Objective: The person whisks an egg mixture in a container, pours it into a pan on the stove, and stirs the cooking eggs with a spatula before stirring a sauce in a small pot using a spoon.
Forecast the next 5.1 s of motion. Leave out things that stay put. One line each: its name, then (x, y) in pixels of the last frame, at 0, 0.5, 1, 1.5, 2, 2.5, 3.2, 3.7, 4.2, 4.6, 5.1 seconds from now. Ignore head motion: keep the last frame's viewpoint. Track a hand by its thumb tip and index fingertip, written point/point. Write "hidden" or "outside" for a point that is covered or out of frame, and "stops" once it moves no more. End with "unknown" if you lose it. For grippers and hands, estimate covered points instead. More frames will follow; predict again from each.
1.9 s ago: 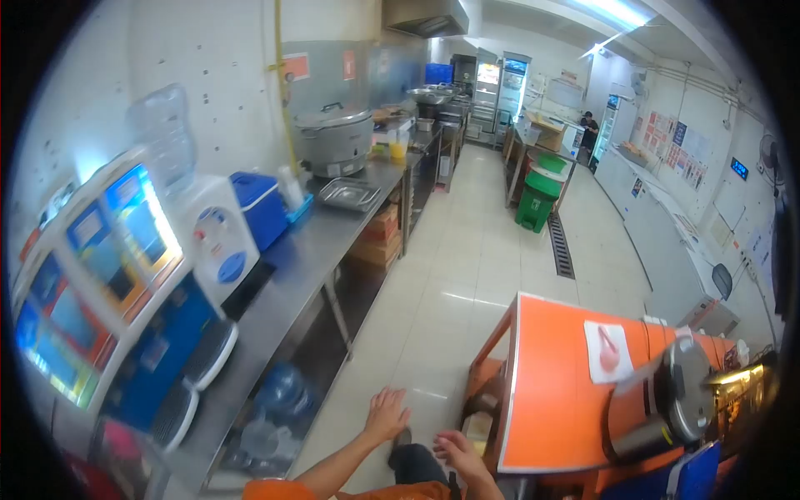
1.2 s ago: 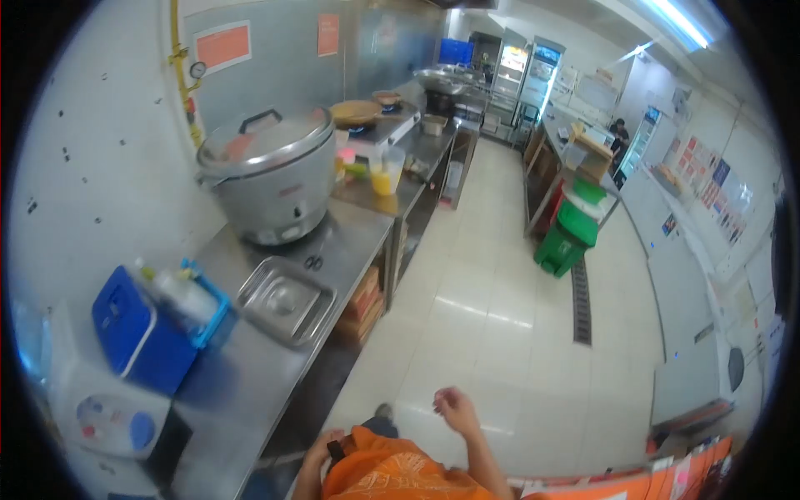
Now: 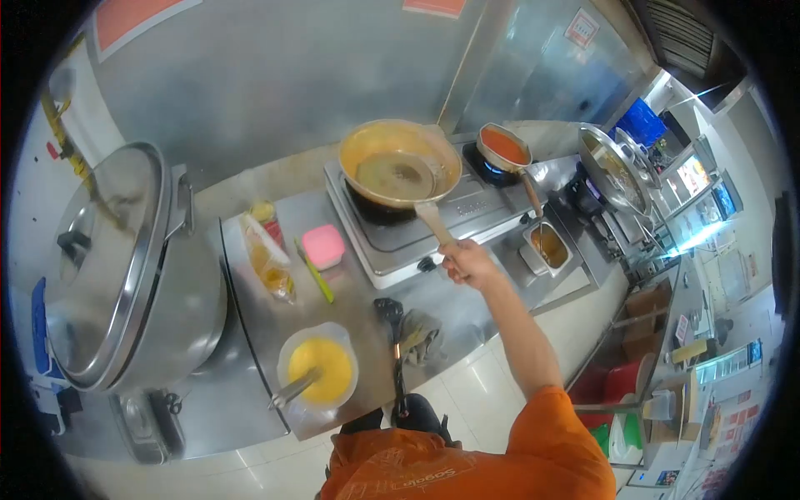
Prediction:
beige frying pan: (400, 166) (407, 161) (434, 180) (412, 173) (411, 171) (392, 170) stops
translucent plastic measuring jug: (318, 367) (318, 367) (318, 367) (318, 367) (318, 367) (318, 367) (314, 367) (347, 376) (355, 352) (355, 359) (357, 337)
metal whisk: (295, 387) (295, 387) (295, 387) (295, 387) (295, 387) (295, 387) (293, 390) (318, 384) (353, 374) (367, 336) (375, 321)
left hand: (322, 468)/(322, 469) (371, 437)/(371, 438) (385, 420)/(385, 421) (381, 439)/(382, 441) (379, 464)/(381, 464) (272, 415)/(256, 408) (286, 404)/(289, 399) (317, 390)/(326, 391) (324, 381)/(334, 392) (318, 384)/(327, 393) (315, 363)/(324, 370)
right hand: (441, 248)/(440, 250) (463, 257)/(463, 257) (502, 261)/(504, 265) (489, 271)/(489, 274) (486, 256)/(487, 260) (449, 249)/(454, 254) (455, 244)/(465, 230) (319, 383)/(301, 358) (368, 403)/(378, 392) (395, 303)/(401, 332) (416, 271)/(417, 301)

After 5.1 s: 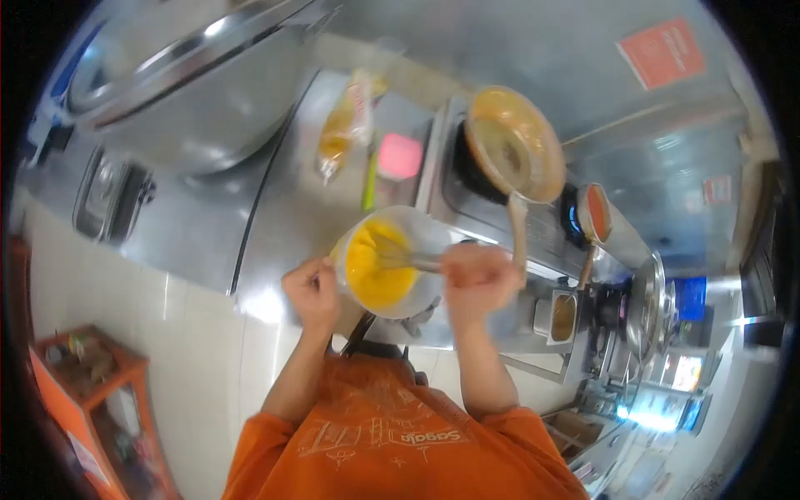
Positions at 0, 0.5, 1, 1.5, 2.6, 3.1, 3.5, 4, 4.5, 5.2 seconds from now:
translucent plastic measuring jug: (390, 262) (504, 148) (510, 128) (524, 95) (637, 67) (609, 95) (556, 120) (512, 133) (285, 253) (275, 243)
metal whisk: (420, 261) (554, 156) (597, 158) (608, 178) (591, 190) (588, 191) (591, 180) (594, 168) (267, 279) (268, 272)
black slotted spatula: (361, 329) (361, 329) (361, 329) (361, 329) (361, 329) (361, 329) (361, 329) (361, 329) (380, 297) (594, 267)
left hand: (327, 254)/(328, 268) (488, 96)/(463, 107) (550, 84)/(524, 84) (589, 89)/(569, 81) (647, 125)/(646, 114) (625, 157)/(620, 145) (593, 122)/(575, 120) (488, 81)/(465, 105) (221, 272)/(238, 278) (237, 333)/(233, 329)
right hand: (510, 249)/(487, 276) (650, 160)/(639, 173) (668, 183)/(657, 189) (673, 202)/(660, 207) (648, 212)/(636, 216) (644, 212)/(630, 218) (647, 203)/(633, 206) (655, 157)/(642, 148) (352, 327)/(371, 328) (571, 341)/(575, 330)

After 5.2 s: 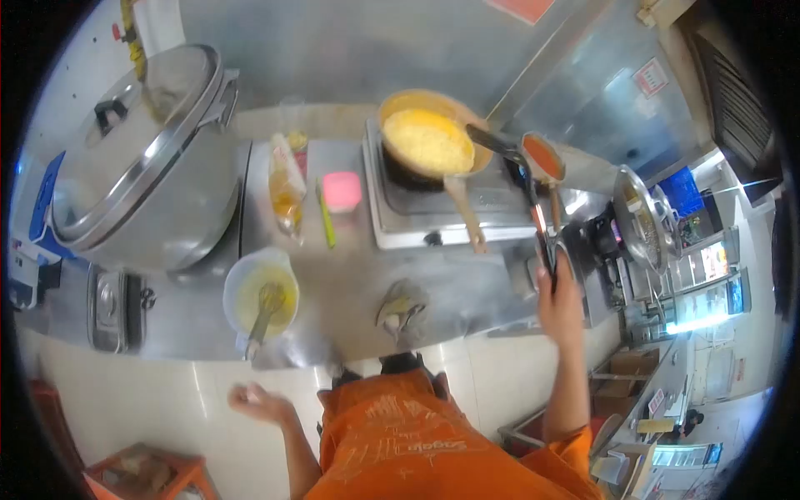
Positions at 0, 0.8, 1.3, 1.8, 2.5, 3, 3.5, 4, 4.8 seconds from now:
black slotted spatula: (530, 197) (449, 135) (507, 163) (467, 147) (426, 152) (484, 121) (436, 108) (477, 138) (473, 127)
left hand: (254, 380)/(250, 378) (472, 216)/(480, 226) (464, 228)/(467, 234) (458, 234)/(460, 243) (454, 216)/(460, 220) stops
right hand: (539, 272)/(542, 261) (478, 152)/(479, 143) (550, 165)/(542, 153) (496, 170)/(497, 157) (445, 181)/(445, 178) (498, 119)/(503, 128) (474, 113)/(478, 112) (521, 143)/(521, 142) (519, 128)/(522, 134)

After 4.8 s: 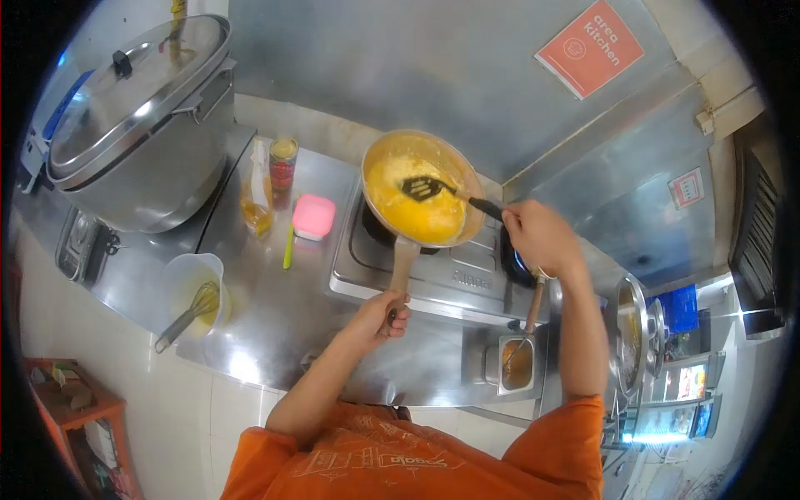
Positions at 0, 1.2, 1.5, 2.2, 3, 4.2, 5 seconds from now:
black slotted spatula: (464, 196) (427, 229) (414, 185) (428, 235) (477, 201) (445, 184) (472, 201)
right hand: (508, 216)/(511, 224) (468, 261)/(475, 269) (425, 220)/(426, 221) (445, 288)/(449, 258) (497, 199)/(507, 208) (468, 219)/(472, 208) (496, 234)/(493, 213)

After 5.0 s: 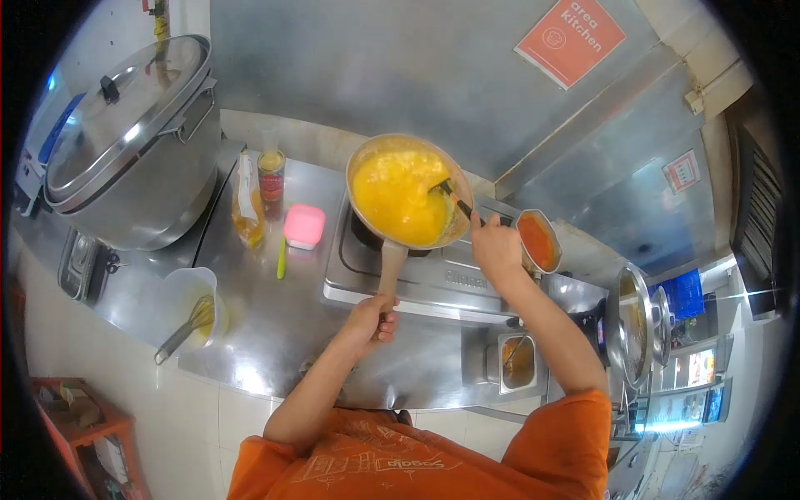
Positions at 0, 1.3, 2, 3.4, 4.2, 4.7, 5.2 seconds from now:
black slotted spatula: (456, 200) (475, 210) (463, 172) (426, 218) (464, 219) (425, 197) (423, 238)
right hand: (482, 232)/(478, 211) (499, 200)/(504, 202) (485, 177)/(494, 179) (445, 270)/(449, 244) (485, 252)/(489, 234) (454, 224)/(456, 229) (443, 284)/(450, 268)

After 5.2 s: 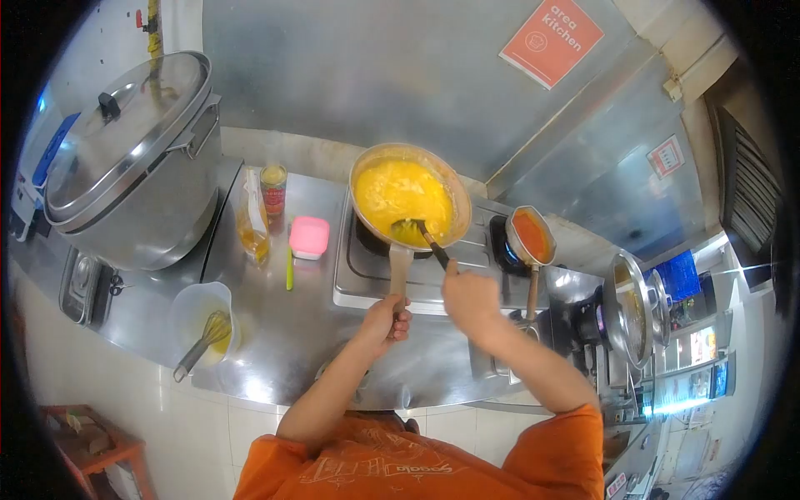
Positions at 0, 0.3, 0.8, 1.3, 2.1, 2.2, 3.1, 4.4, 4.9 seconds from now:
black slotted spatula: (429, 239) (436, 206) (443, 179) (414, 181) (413, 205) (418, 197) (427, 214) (458, 208) (419, 210)
right hand: (451, 280)/(456, 265) (454, 242)/(460, 233) (464, 193)/(472, 195) (465, 193)/(466, 183) (423, 249)/(427, 229) (429, 234)/(435, 220) (447, 253)/(450, 226) (499, 219)/(503, 217) (434, 245)/(443, 224)

